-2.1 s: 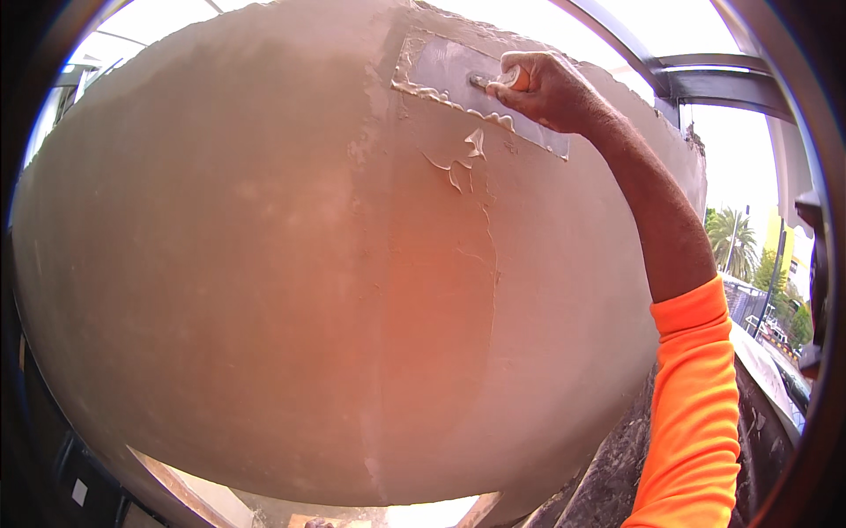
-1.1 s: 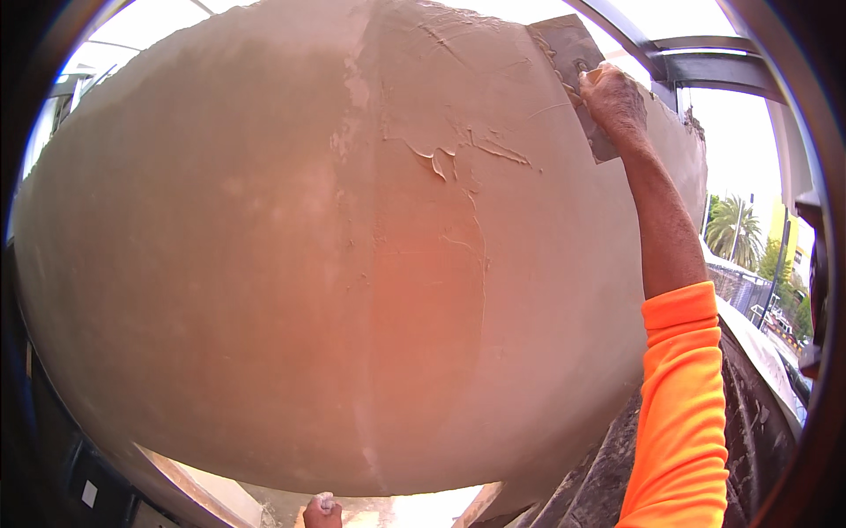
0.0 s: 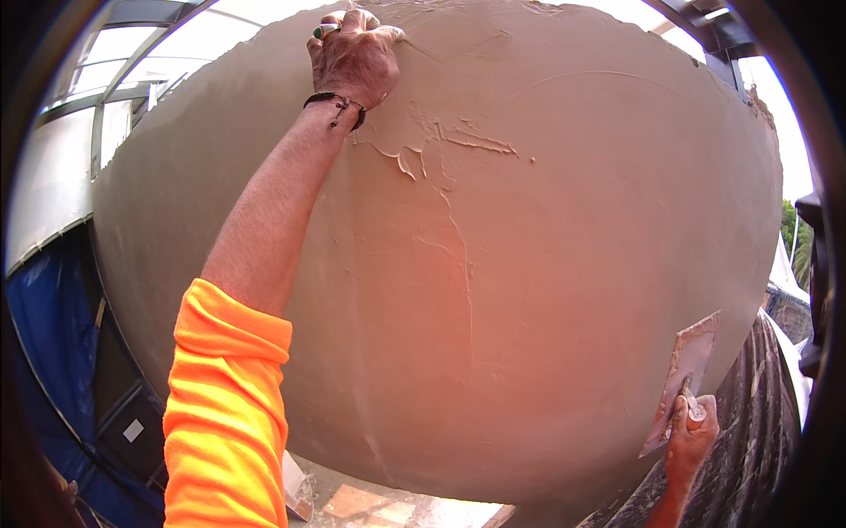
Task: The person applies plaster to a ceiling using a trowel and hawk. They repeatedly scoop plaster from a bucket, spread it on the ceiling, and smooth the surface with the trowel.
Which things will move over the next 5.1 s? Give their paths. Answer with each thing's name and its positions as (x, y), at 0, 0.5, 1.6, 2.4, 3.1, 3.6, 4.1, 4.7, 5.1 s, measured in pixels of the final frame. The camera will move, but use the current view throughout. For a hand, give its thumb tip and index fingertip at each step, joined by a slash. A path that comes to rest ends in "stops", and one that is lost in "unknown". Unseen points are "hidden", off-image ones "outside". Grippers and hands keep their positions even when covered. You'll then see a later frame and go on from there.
steel plastering trowel with orange handle: (683, 385) (665, 399) (650, 367) (424, 145) (581, 58) (593, 83) (452, 145) (447, 46) (361, 184)
left hand: (376, 48)/(396, 33) (396, 50)/(399, 41) (424, 142)/(414, 140) outside (324, 526)/(323, 523) outside outside outside outside
right hand: (683, 397)/(686, 410) (666, 409)/(672, 423) (656, 378)/(666, 392) (445, 164)/(453, 160) (581, 39)/(605, 42) (583, 64)/(606, 75) (472, 158)/(500, 156) (429, 47)/(456, 42) (393, 189)/(392, 182)

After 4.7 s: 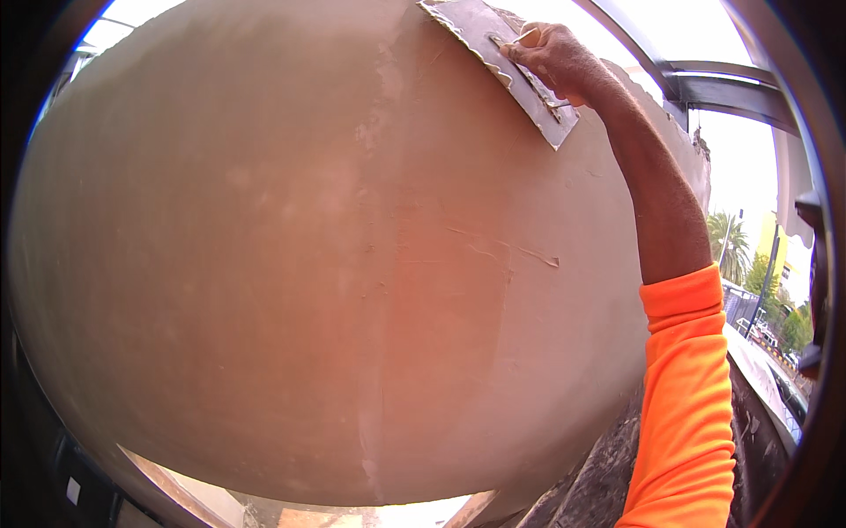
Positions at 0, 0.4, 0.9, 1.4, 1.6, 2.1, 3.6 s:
steel plastering trowel with orange handle: (509, 61) (409, 181) (448, 405) (520, 318) (503, 329) (510, 362) (670, 168)
right hand: (497, 56)/(512, 59) (454, 193)/(453, 184) (458, 422)/(459, 415) (538, 331)/(543, 326) (518, 349)/(524, 344) (519, 375)/(525, 377) (670, 155)/(676, 163)

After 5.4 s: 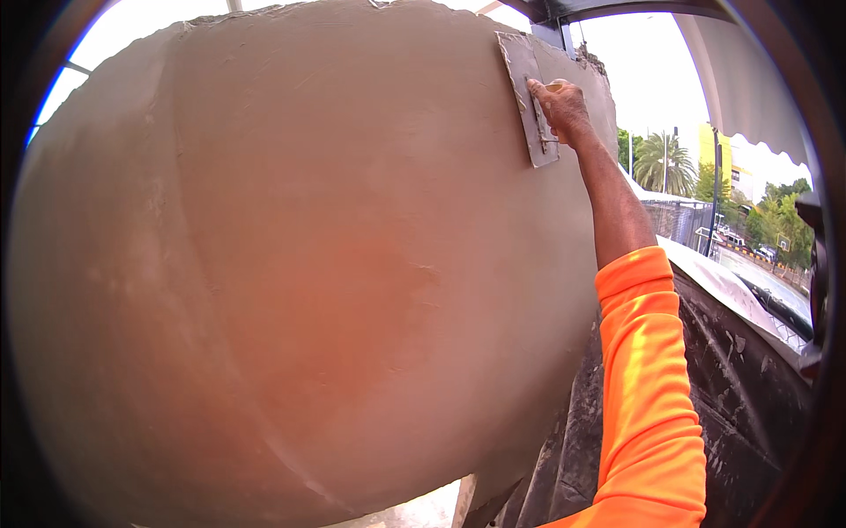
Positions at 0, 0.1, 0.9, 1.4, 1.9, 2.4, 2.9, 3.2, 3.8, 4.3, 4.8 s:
steel plastering trowel with orange handle: (531, 99) (511, 98) (415, 419) (396, 326) (478, 149) (370, 90) (296, 110) (432, 69) (329, 67) (352, 389) (405, 487)
right hand: (528, 83)/(539, 99) (505, 85)/(516, 99) (427, 426)/(431, 427) (416, 347)/(439, 340) (494, 114)/(480, 132) (370, 82)/(400, 81) (313, 111)/(340, 98) (420, 53)/(448, 60) (307, 63)/(351, 66) (366, 401)/(372, 395) (407, 495)/(413, 488)

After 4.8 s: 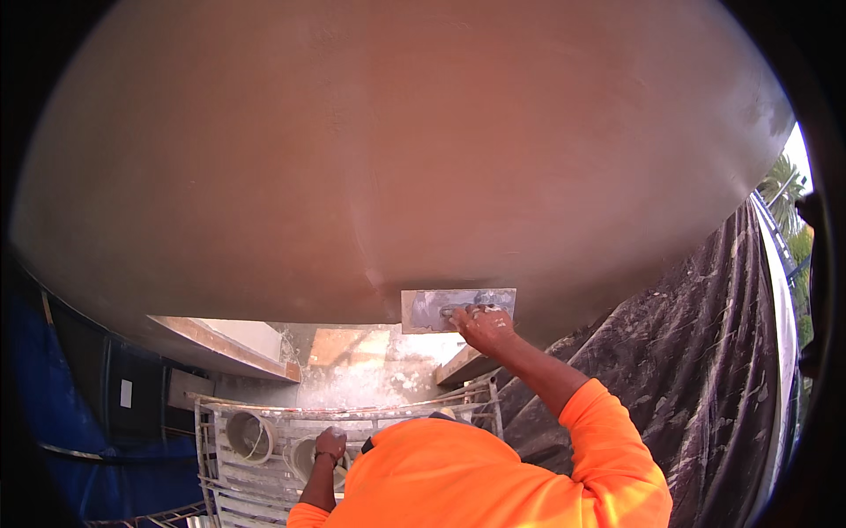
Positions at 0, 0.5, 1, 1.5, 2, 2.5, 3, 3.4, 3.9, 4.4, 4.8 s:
steel plastering trowel with orange handle: (457, 310) (459, 329) (416, 384) (437, 348) (447, 303) (454, 337) (438, 313) (467, 312) (430, 319) (427, 327) (446, 313)
left hand: (346, 433)/(336, 431) (353, 442)/(342, 445) (353, 486)/(345, 491) (382, 492)/(377, 503) (388, 484)/(382, 494) (397, 489)/(394, 498) (412, 508)/(410, 514) (400, 486)/(399, 495) (420, 511)/(420, 515) (419, 500)/(419, 502) (418, 500)/(417, 503)
right hand: (456, 320)/(465, 315) (461, 350)/(467, 357) (425, 406)/(423, 388) (443, 362)/(438, 349) (437, 332)/(455, 312) (445, 360)/(457, 352) (425, 336)/(442, 327) (451, 338)/(466, 325) (425, 343)/(438, 331) (417, 350)/(430, 340) (434, 340)/(450, 331)

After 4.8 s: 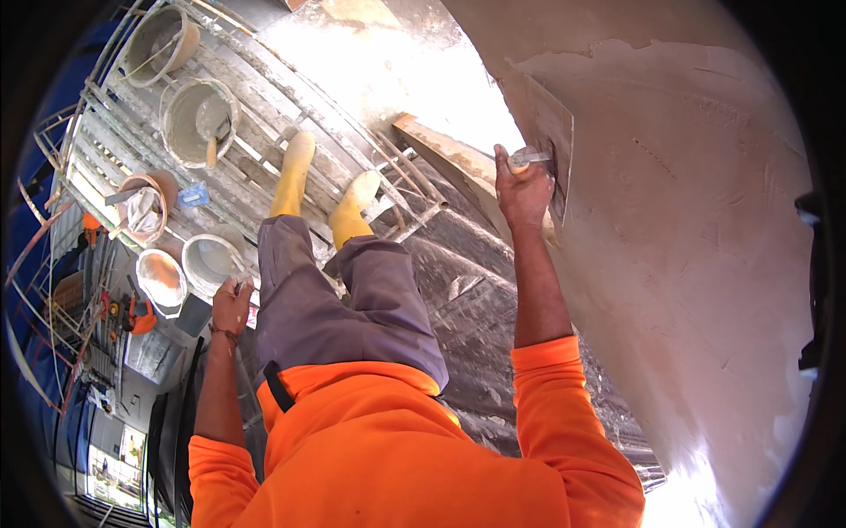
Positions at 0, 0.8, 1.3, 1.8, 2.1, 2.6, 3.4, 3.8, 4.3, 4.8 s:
steel plastering trowel with orange handle: (547, 152) (485, 69) (490, 88) (510, 113) (510, 91) (562, 210) (529, 203) (531, 144) (715, 222) hidden
left hand: (250, 281)/(248, 279) (260, 277)/(258, 276) (260, 273)/(257, 269) (264, 268)/(262, 265) (261, 270)/(260, 268) (261, 261)/(258, 258) (249, 264)/(243, 276) (236, 280)/(236, 284) (237, 232)/(233, 238) (219, 207)/(214, 207)
right hand: (494, 150)/(516, 165) (430, 83)/(460, 92) (435, 90)/(454, 106) (445, 109)/(460, 128) (446, 89)/(463, 108) (516, 202)/(525, 215) (486, 211)/(508, 219) (482, 146)/(512, 159) (644, 205)/(654, 236) unknown

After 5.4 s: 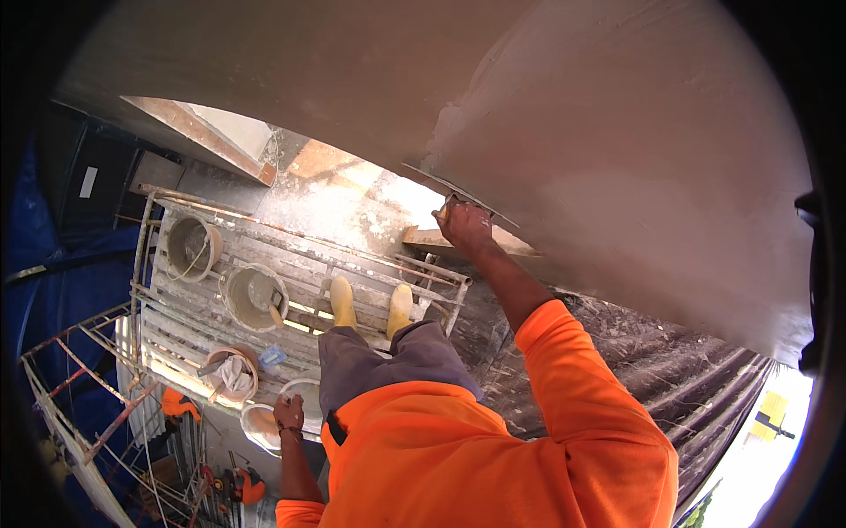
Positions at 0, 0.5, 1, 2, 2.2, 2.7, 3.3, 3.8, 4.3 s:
steel plastering trowel with orange handle: (457, 197) (567, 131) hidden (720, 109) (513, 195) (502, 257) (576, 250) (516, 230) (636, 213)
left hand: (296, 390)/(296, 399) (289, 319)/(287, 319) (288, 312)/(283, 312) (304, 279)/(297, 279) (299, 307)/(286, 306) (280, 349)/(272, 352) (300, 387)/(292, 393) (313, 393)/(310, 401) (312, 333)/(304, 334)
right hand: (434, 213)/(453, 209) (511, 176)/(546, 185) (745, 108)/(745, 160) (641, 144)/(627, 173) (479, 249)/(500, 241) (487, 273)/(495, 272) (550, 263)/(559, 268) (505, 249)/(511, 248) (606, 242)/(617, 249)

